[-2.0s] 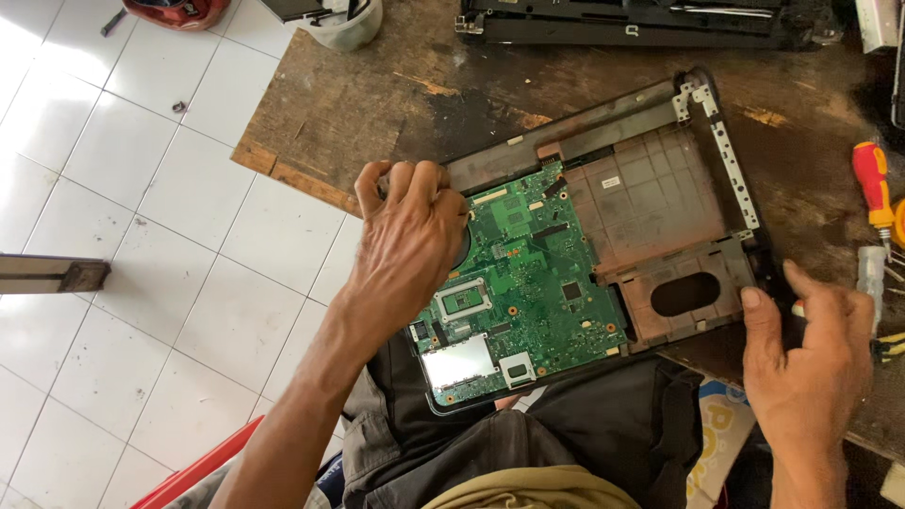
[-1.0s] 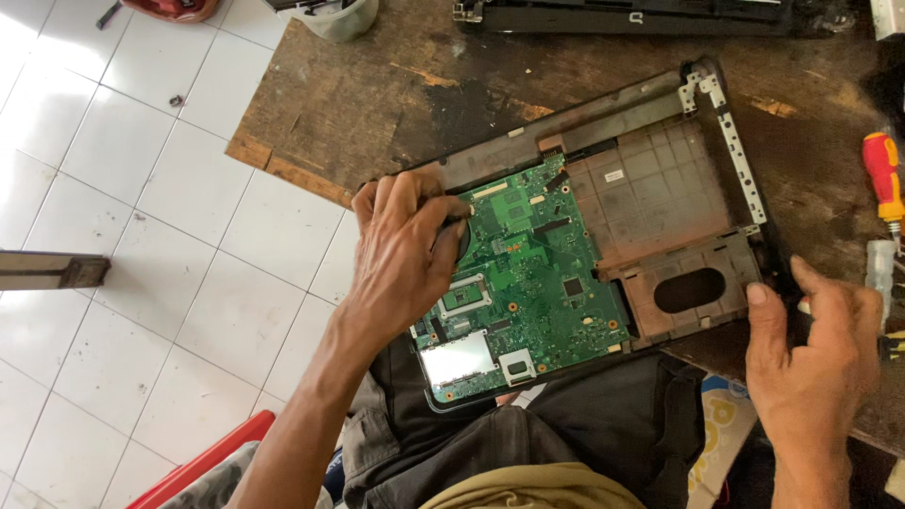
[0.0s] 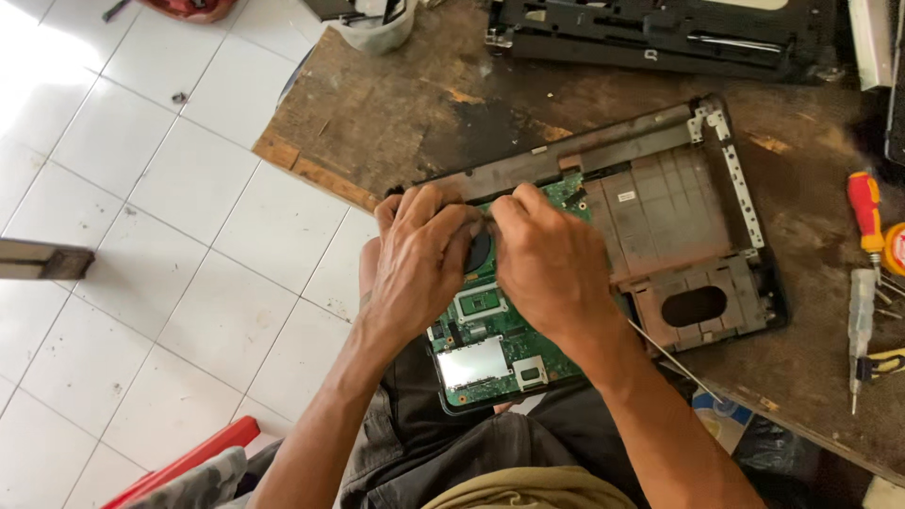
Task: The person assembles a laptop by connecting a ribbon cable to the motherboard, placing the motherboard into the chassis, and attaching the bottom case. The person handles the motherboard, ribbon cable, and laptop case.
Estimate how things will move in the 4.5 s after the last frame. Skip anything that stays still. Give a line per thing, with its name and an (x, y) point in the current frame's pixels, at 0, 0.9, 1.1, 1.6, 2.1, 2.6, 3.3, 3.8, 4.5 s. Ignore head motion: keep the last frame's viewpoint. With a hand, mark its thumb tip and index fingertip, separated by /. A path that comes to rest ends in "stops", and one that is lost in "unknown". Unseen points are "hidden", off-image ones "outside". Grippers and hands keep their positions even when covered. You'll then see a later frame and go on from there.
right hand: (504, 229)/(499, 223) (498, 219)/(487, 218) (505, 218)/(498, 211) (505, 222)/(498, 221) (511, 217)/(501, 220) (505, 218)/(503, 223) (498, 225)/(507, 223) (497, 219)/(505, 222) (545, 226)/(537, 211)

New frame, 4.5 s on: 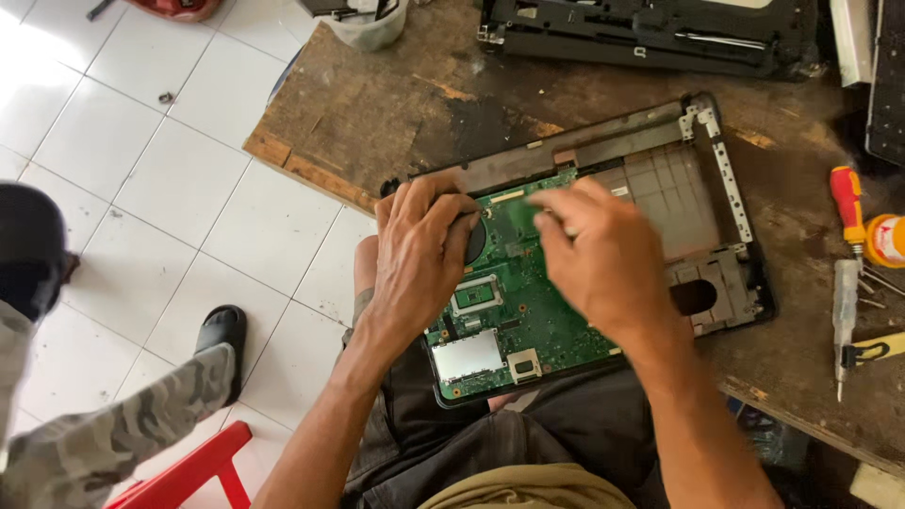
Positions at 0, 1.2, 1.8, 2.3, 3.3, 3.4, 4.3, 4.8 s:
laptop chassis with green motherboard: (580, 252) (578, 249) (574, 246) (574, 249) (573, 250) (574, 249) (576, 251) (605, 225)
red-handled screwdriver with long thin shaft: hidden (679, 368) (672, 317) (692, 354) (668, 326) (665, 327) (649, 217) (816, 282)
left hand: (473, 212)/(478, 216) (445, 220)/(452, 205) (459, 232)/(470, 214) (464, 238)/(472, 214) (412, 233)/(401, 194) (411, 243)/(390, 200) (436, 275)/(432, 250) (456, 209)/(423, 215)
right hand: (539, 219)/(530, 205) (499, 210)/(483, 196) (490, 213)/(486, 211) (493, 214)/(490, 214) (486, 205)/(497, 210) (482, 207)/(495, 215) (597, 207)/(605, 182) (783, 260)/(800, 239)

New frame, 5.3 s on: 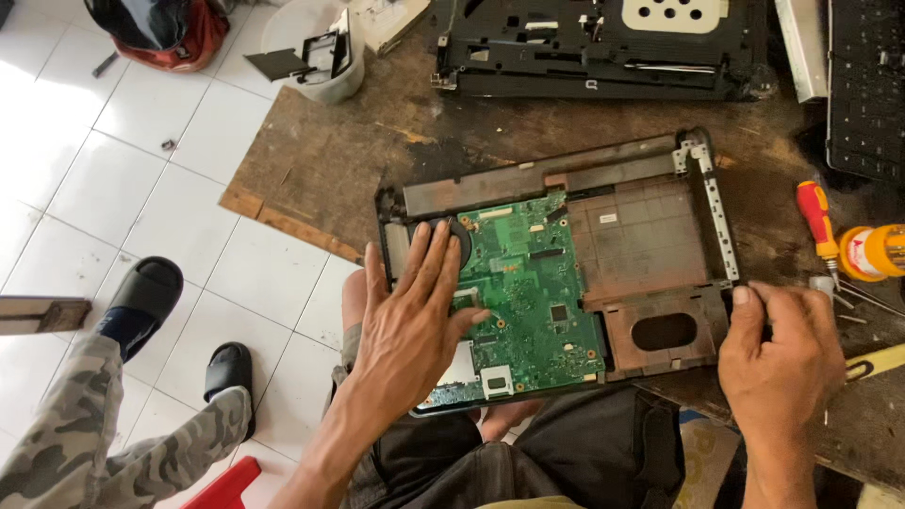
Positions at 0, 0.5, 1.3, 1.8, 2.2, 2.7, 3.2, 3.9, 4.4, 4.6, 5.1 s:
laptop chassis with green motherboard: (563, 270) (566, 253) (572, 251) (577, 254) (579, 251) (578, 251) (571, 254) stops
red-handled screwdriver with long thin shaft: hidden hidden hidden hidden hidden (796, 321) (620, 291) (630, 292) hidden hidden hidden
left hand: (487, 312)/(456, 241) (490, 260)/(471, 195) (533, 366)/(556, 292) (581, 386)/(551, 311) (492, 360)/(479, 299) (418, 315)/(397, 277) (413, 310)/(404, 284) (390, 311)/(395, 279) (415, 357)/(405, 312) (412, 359)/(406, 313) (422, 353)/(405, 306)
right hand: (747, 293)/(749, 289) (747, 296)/(752, 286) (755, 299)/(753, 294) (753, 296)/(753, 296) (754, 294)/(753, 291) (769, 286)/(778, 279) (590, 276)/(592, 266) (594, 282)/(595, 252) (467, 357)/(458, 315) (460, 343)/(447, 311) (455, 348)/(450, 317)

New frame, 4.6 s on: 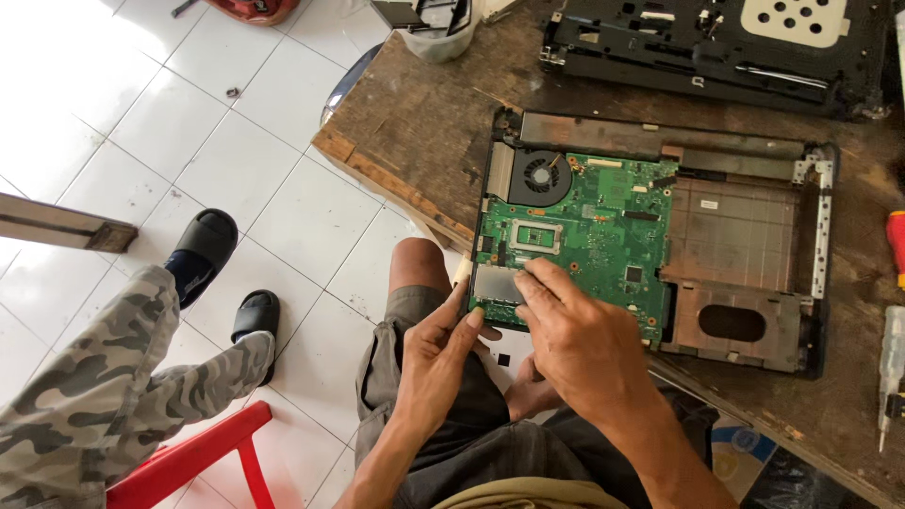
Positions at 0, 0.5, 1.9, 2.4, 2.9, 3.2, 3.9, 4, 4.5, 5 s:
left hand: (477, 316)/(471, 275) (488, 312)/(473, 267) (506, 121)/(493, 128) (505, 147)/(531, 105) (587, 233)/(582, 162) (598, 235)/(592, 168) (578, 189)/(584, 164) (576, 191)/(582, 170) (610, 258)/(609, 188) (618, 275)/(618, 212)
right hand: (526, 308)/(521, 275) (525, 311)/(525, 280) (673, 312)/(691, 277) stops

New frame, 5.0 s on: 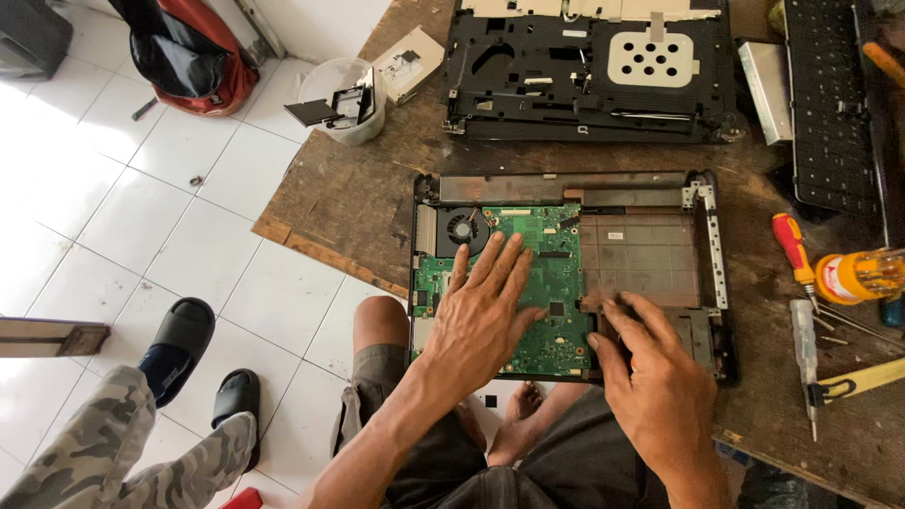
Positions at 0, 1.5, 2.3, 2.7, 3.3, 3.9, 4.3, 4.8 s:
flat black plastic card: (308, 112) (308, 112) (308, 112) (312, 101) (366, 226) (378, 300) (383, 312) (386, 324)
left hand: (542, 311)/(530, 255) (416, 338)/(412, 312) (380, 308)/(381, 291) (291, 132)/(320, 91) (343, 236)/(352, 224) (356, 304)/(362, 283) (360, 313)/(373, 295) (364, 323)/(375, 306)
right hand: (595, 338)/(605, 304) (760, 312)/(772, 287) (710, 260)/(736, 239) (705, 255)/(729, 242) (706, 255)/(730, 241) (704, 257)/(722, 246) (704, 259)/(730, 242) (705, 258)/(721, 248)

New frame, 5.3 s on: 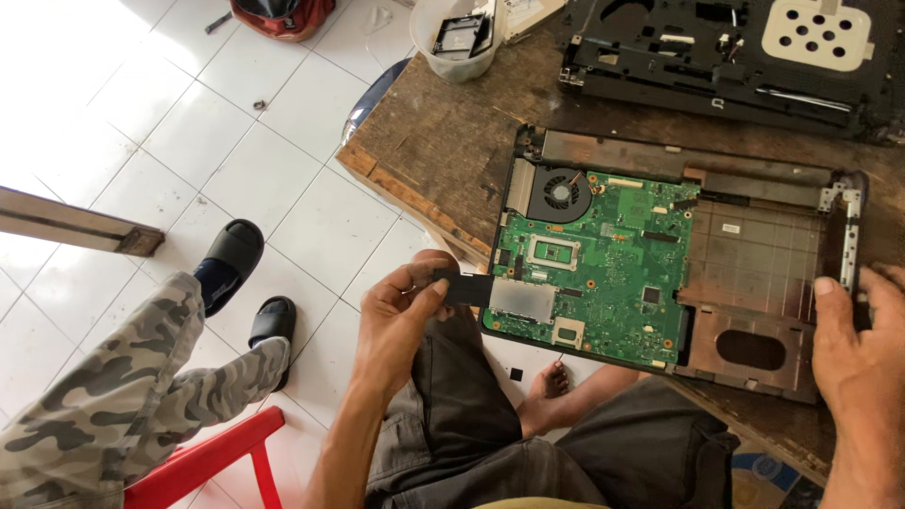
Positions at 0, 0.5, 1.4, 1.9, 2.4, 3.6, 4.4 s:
flat black plastic card: (467, 290) (479, 281) (481, 290) (472, 287) (446, 269) (465, 292) (471, 289)
left hand: (442, 284)/(450, 269) (478, 287)/(481, 266) (475, 292)/(485, 297) (455, 284)/(459, 289) (423, 284)/(437, 280) (441, 282)/(460, 279) (454, 276)/(465, 266)
right hand: (823, 283)/(854, 272) (824, 286)/(858, 273) (816, 293)/(862, 272) (832, 287)/(852, 275) (815, 303)/(869, 276) stops

